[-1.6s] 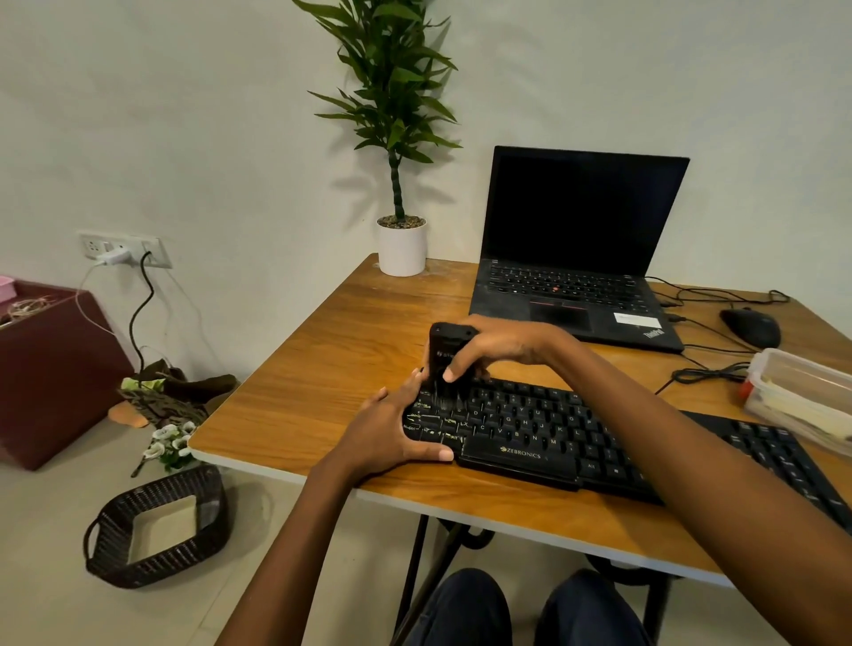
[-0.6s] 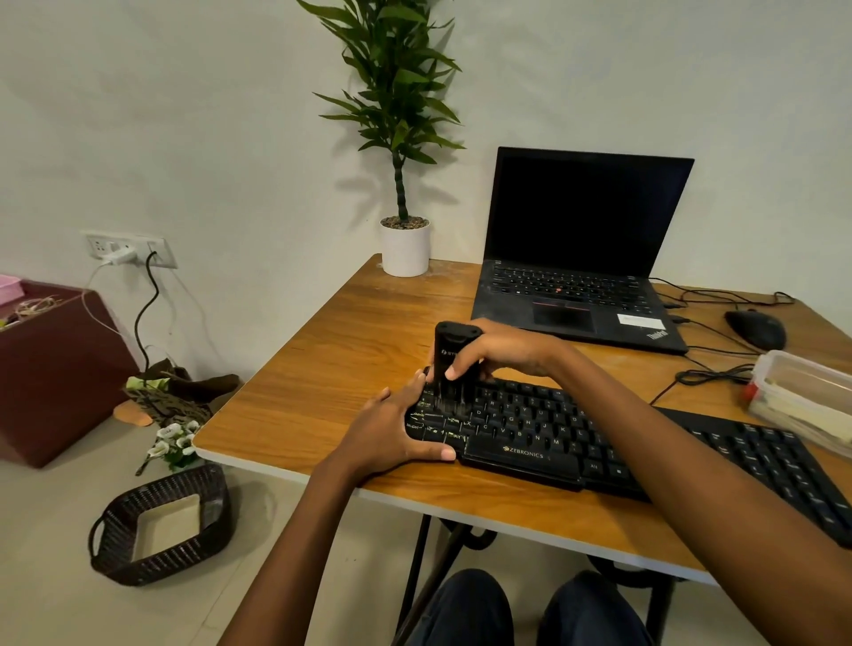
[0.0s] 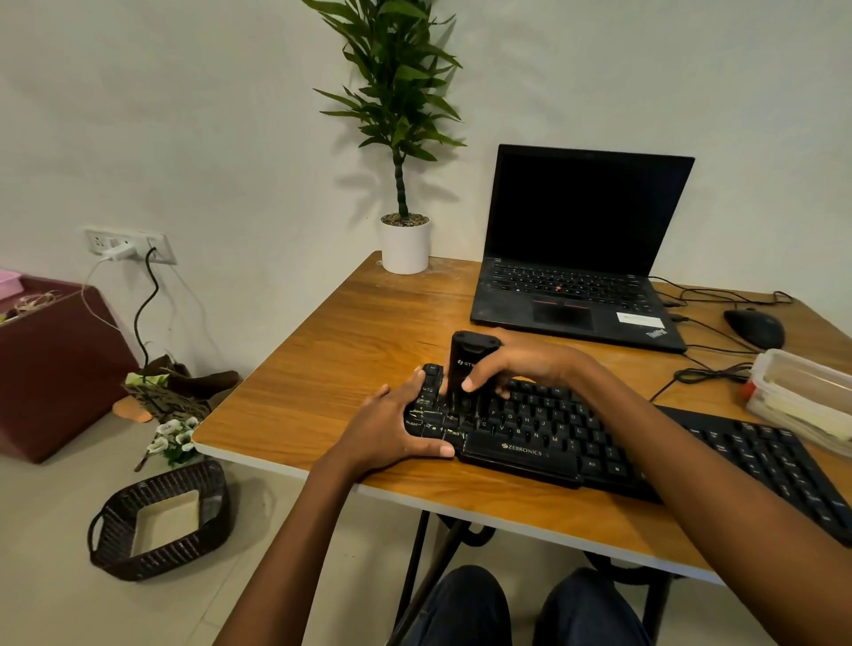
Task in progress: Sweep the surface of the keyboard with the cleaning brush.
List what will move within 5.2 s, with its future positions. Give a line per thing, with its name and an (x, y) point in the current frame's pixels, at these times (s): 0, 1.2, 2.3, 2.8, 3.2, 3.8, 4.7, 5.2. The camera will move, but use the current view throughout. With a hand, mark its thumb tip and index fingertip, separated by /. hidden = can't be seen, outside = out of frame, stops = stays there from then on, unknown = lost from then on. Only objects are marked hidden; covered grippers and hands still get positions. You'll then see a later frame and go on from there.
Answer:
black cleaning brush: (471, 370) (471, 375) (436, 360) (448, 361) (424, 361) (445, 349) (432, 366) (433, 368)
left hand: (454, 446)/(423, 363) (454, 449)/(423, 364) (447, 438)/(420, 368) (445, 437)/(413, 370) (444, 436)/(417, 374) (440, 434)/(409, 370) (440, 432)/(412, 377) (441, 433)/(413, 379)
right hand: (462, 382)/(458, 372) (459, 393)/(451, 385) (424, 372)/(424, 360) (428, 373)/(433, 360) (413, 374)/(414, 361) (427, 358)/(434, 346) (418, 382)/(420, 368) (413, 387)/(416, 370)

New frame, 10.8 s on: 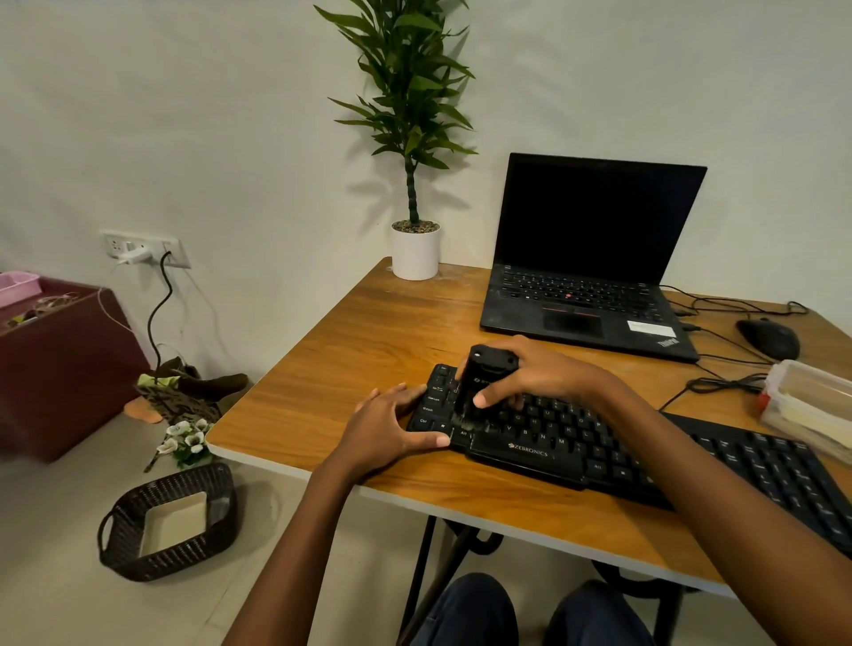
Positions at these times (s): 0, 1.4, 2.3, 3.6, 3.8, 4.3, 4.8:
black cleaning brush: (483, 385) (470, 390) (474, 374) (467, 329) (447, 364) (488, 357) (512, 408)
left hand: (448, 441)/(422, 381) (457, 439)/(426, 382) (453, 439)/(424, 381) (453, 443)/(424, 371) (452, 444)/(423, 372) (453, 445)/(424, 372) (464, 457)/(425, 377)
right hand: (474, 405)/(466, 385) (479, 408)/(447, 396) (461, 393)/(462, 374) (447, 329)/(460, 326) (428, 360)/(437, 355) (468, 355)/(480, 353) (488, 405)/(498, 401)

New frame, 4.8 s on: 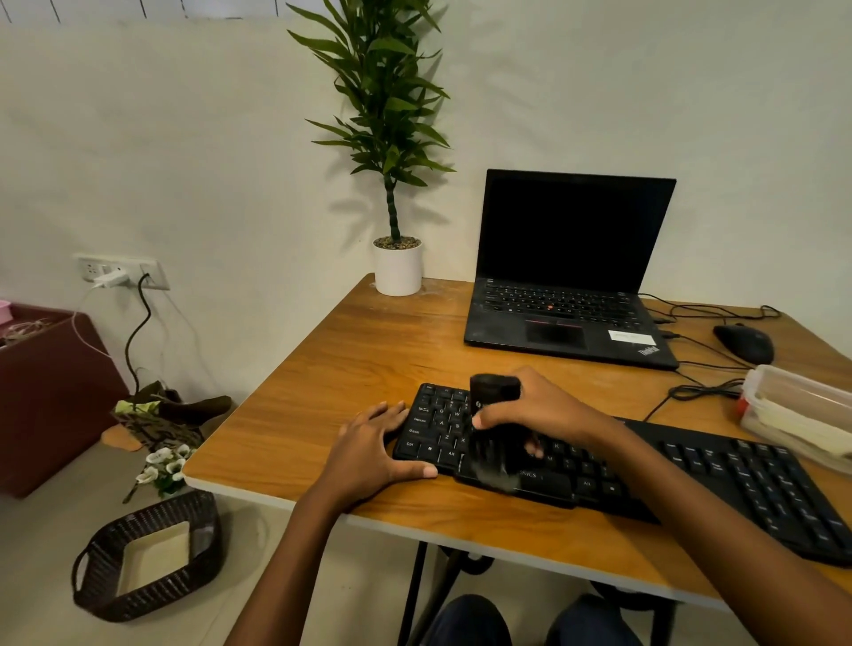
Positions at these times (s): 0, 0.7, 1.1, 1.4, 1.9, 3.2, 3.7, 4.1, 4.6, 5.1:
black cleaning brush: (495, 425) (572, 436) (484, 414) (575, 423) (559, 410) (619, 389) (675, 400) (622, 414) (610, 433) (649, 465)
left hand: (448, 477)/(408, 395) (443, 478)/(409, 397) (447, 477)/(411, 398) (442, 471)/(413, 400) (439, 459)/(419, 395) (456, 464)/(424, 388) (531, 479)/(521, 380) (554, 488)/(549, 390) (555, 488)/(552, 393) (589, 495)/(594, 390)
right hand: (471, 423)/(481, 418) (550, 443)/(553, 432) (473, 430)/(466, 409) (558, 434)/(564, 423) (547, 425)/(547, 409) (605, 405)/(607, 391) (659, 408)/(661, 394) (608, 427)/(604, 410) (598, 450)/(590, 435) (619, 453)/(635, 453)

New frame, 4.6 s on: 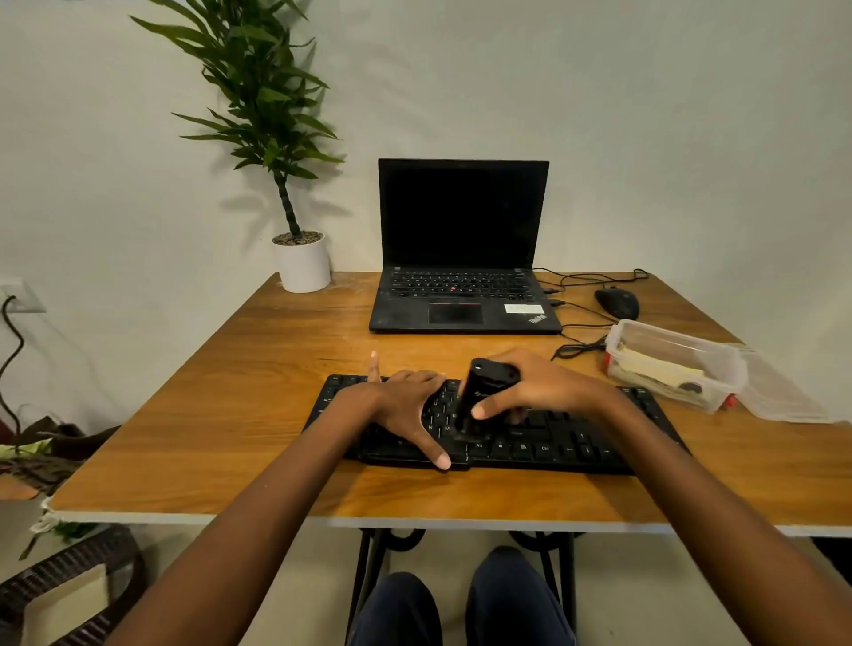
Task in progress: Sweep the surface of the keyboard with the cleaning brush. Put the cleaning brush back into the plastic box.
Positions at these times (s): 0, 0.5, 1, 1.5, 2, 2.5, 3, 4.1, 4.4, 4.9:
black cleaning brush: (485, 396) (516, 419) (544, 390) (583, 400) (656, 420) (716, 428) (779, 455) (722, 455) stops
pale yellow cleaning cloth: (660, 373) (660, 373) (660, 373) (660, 373) (660, 373) (660, 373) (660, 373) (660, 373) (660, 373) (668, 338)
left hand: (447, 454)/(447, 368) (477, 455)/(482, 360) (503, 453)/(494, 353) (534, 460)/(530, 361) (561, 463)/(553, 366) (559, 464)/(552, 369) (543, 456)/(535, 366) (542, 457)/(539, 362) (542, 457)/(555, 363) (543, 458)/(551, 354)
right hand: (474, 413)/(469, 400) (491, 412)/(505, 410) (520, 381)/(533, 388) (557, 391)/(570, 392) (624, 409)/(635, 405) (692, 404)/(699, 403) (774, 478)/(790, 444) (730, 335)/(725, 325) (665, 351)/(669, 346) (662, 320)/(672, 322)

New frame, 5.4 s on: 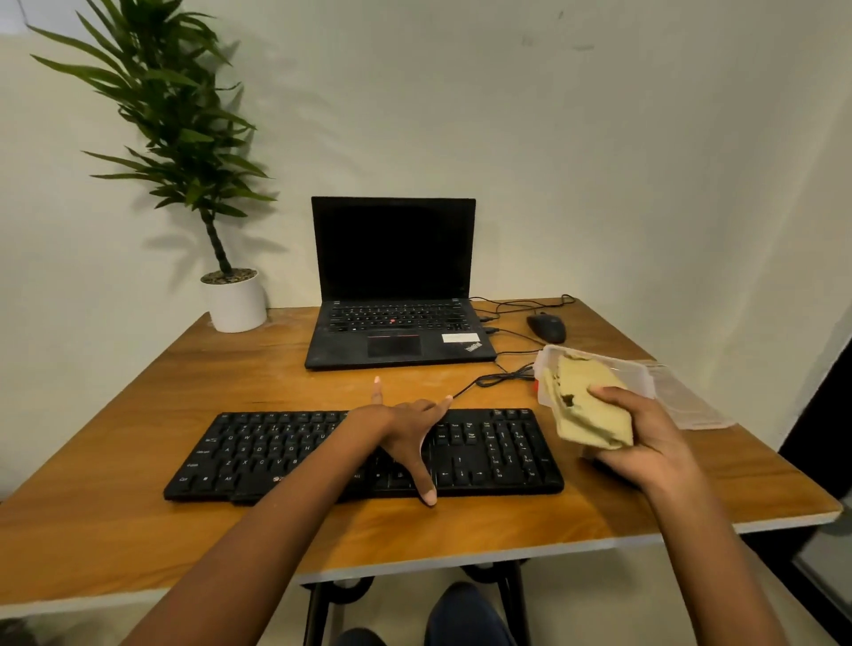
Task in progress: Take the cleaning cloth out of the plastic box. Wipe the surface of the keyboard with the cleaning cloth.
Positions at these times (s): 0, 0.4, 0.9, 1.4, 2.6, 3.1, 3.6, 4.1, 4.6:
pale yellow cleaning cloth: (588, 401) (491, 404) (514, 458) (552, 356) (499, 482) (427, 414) (264, 469) (384, 451) (409, 388)
left hand: (437, 489)/(449, 387) (438, 491)/(439, 397) (442, 490)/(440, 396) (440, 489)/(438, 396) (427, 487)/(413, 388) (239, 433)/(219, 426) (240, 438)/(209, 415) (238, 434)/(208, 412) (223, 436)/(205, 414)
right hand: (583, 386)/(579, 370) (507, 414)/(492, 389) (508, 477)/(492, 422) (561, 361)/(545, 349) (516, 490)/(496, 472) (405, 417)/(412, 394) (290, 471)/(273, 460) (363, 476)/(376, 422) (427, 381)/(419, 366)

